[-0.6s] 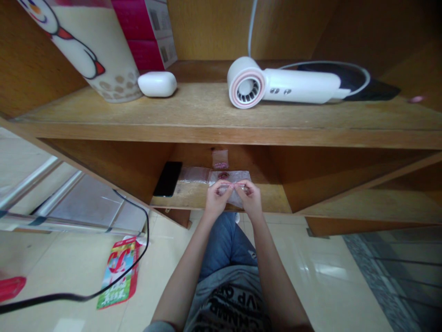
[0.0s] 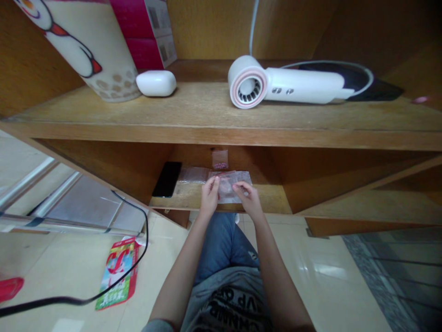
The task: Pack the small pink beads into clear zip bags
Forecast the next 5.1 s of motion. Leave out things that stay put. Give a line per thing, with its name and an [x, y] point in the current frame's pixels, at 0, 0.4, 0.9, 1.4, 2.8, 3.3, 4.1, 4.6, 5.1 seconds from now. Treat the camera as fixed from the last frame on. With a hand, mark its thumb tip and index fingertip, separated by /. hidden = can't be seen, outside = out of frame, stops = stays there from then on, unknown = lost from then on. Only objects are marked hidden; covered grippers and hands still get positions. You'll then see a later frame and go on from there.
clear zip bag with pink beads: [229, 189] [220, 157] stops
clear zip bag: hidden hidden hidden hidden [203, 176] [210, 177] [214, 182] stops
left hand: [218, 177]/[225, 183] [196, 172]/[202, 174] [197, 173]/[204, 177] [198, 173]/[205, 177] [207, 186]/[212, 169] [214, 186]/[216, 167] [219, 190]/[216, 174] stops
right hand: [234, 186]/[232, 187] [226, 149]/[227, 152] [222, 153]/[221, 155] unknown

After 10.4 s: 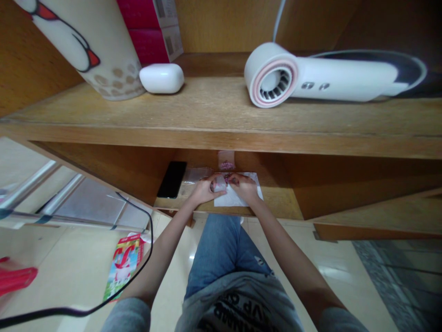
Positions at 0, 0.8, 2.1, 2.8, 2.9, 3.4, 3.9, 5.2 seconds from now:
clear zip bag: [219, 184] [219, 185] [219, 185] [219, 184] [219, 184] [220, 184] [219, 184] [236, 187]
left hand: [226, 193]/[221, 176] [225, 193]/[222, 176] [225, 192]/[221, 177] [225, 193]/[221, 176] [225, 192]/[221, 176] [225, 192]/[222, 176] [226, 192]/[222, 176] [230, 183]/[230, 182]
right hand: [231, 182]/[230, 180] [228, 182]/[226, 181] [227, 179]/[228, 179] [230, 180]/[228, 179] [231, 181]/[229, 179] [228, 185]/[228, 182] [230, 181]/[230, 180] [245, 182]/[241, 181]

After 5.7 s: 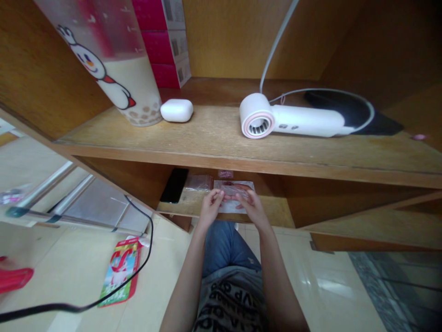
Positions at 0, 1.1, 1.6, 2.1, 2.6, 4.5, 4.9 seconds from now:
clear zip bag: [231, 196] [230, 199] [231, 200] [230, 200] [231, 203] [225, 175] [225, 175]
left hand: [224, 192]/[225, 198] [223, 191]/[223, 194] [225, 193]/[225, 194] [227, 194]/[226, 195] [230, 197]/[230, 198] [201, 181]/[204, 185] [211, 179]/[208, 178]
right hand: [237, 195]/[236, 185] [239, 192]/[235, 192] [238, 193]/[237, 194] [235, 195]/[234, 196] [234, 197]/[231, 199] [247, 166]/[246, 161] [263, 171]/[264, 165]

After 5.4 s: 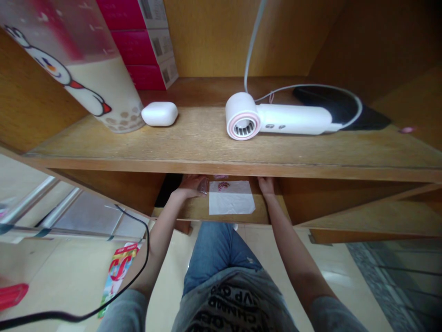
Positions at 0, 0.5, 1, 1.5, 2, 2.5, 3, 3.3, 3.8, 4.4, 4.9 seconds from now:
clear zip bag: [203, 186] [209, 187] stops
left hand: [205, 196]/[208, 178] [215, 196]/[212, 179] stops

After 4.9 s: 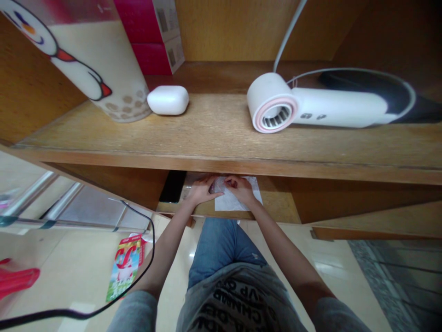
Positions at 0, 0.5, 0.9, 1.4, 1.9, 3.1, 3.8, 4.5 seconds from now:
right hand: [226, 183]/[225, 182] [234, 183]/[234, 184] [233, 185]/[233, 185] [233, 186]/[231, 186] [226, 183]/[224, 183] [232, 178]/[231, 178] [229, 180]/[227, 181] [237, 181]/[237, 175]

